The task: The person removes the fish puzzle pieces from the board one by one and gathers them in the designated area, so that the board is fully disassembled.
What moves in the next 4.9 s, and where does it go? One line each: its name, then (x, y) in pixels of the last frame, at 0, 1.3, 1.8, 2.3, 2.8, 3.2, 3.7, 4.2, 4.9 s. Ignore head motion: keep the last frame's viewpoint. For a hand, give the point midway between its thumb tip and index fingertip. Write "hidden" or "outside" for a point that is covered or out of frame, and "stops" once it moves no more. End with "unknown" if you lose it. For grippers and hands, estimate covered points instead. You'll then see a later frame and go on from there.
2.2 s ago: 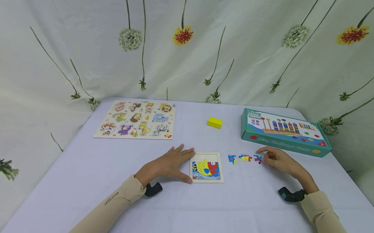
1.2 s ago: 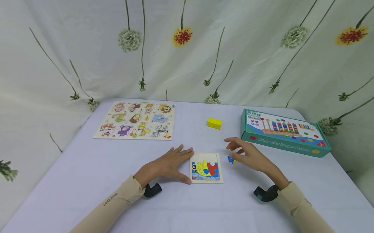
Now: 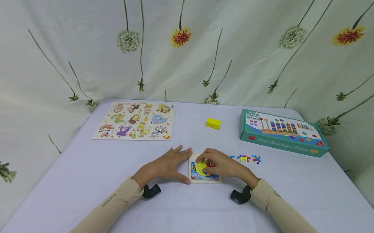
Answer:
yellow and blue fish-tail puzzle piece: (196, 167) (196, 167) (196, 167) (196, 167) (196, 167) (196, 167) (196, 166) (196, 165) (205, 159)
right hand: (192, 165) (192, 166) (193, 166) (192, 165) (192, 166) (192, 165) (192, 165) (191, 163) (200, 158)

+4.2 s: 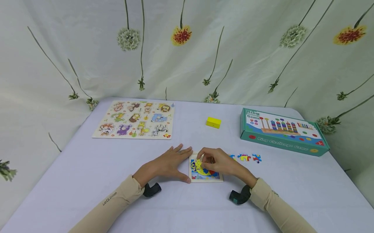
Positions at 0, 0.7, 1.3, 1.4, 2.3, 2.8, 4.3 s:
yellow and blue fish-tail puzzle piece: (196, 164) (205, 158) (225, 161) (227, 162) (236, 170) stops
right hand: (191, 162) (201, 157) (221, 160) (224, 160) (231, 167) (231, 167) (229, 163)

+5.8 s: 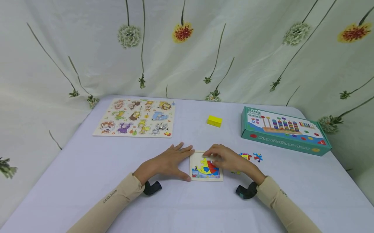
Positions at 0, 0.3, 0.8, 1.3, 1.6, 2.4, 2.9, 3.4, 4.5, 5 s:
yellow fish-body puzzle piece with blue fin: (205, 165) (205, 165) (205, 165) (205, 165) (205, 165) (205, 164) (205, 164) (205, 163) (210, 159) (223, 162)
right hand: (200, 159) (199, 160) (199, 161) (199, 161) (200, 160) (199, 159) (199, 159) (200, 158) (204, 154) (217, 158)

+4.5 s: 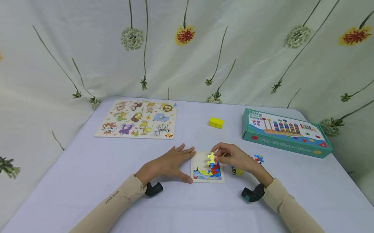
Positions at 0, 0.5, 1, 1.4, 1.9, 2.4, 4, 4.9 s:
yellow fish-body puzzle piece with blue fin: (212, 160) (224, 163) (235, 166) (242, 167) (251, 168) stops
right hand: (205, 156) (218, 160) (228, 161) (234, 162) (243, 164) stops

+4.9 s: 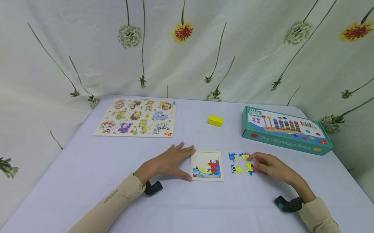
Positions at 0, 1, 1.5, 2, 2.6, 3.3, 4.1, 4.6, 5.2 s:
right hand: (243, 163) (218, 156) (210, 163) (210, 165) (210, 165) (210, 163) (208, 163) stops

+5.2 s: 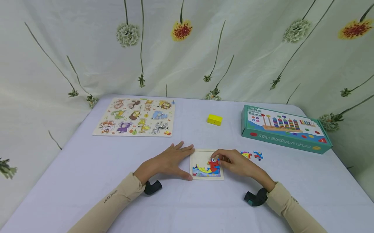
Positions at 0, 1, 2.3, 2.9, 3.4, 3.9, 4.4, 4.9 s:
red fish-head puzzle piece: (214, 164) (214, 164) (233, 160) (247, 162) (257, 163) (262, 165) stops
right hand: (207, 161) (207, 161) (228, 160) (242, 160) (252, 161) (256, 162) stops

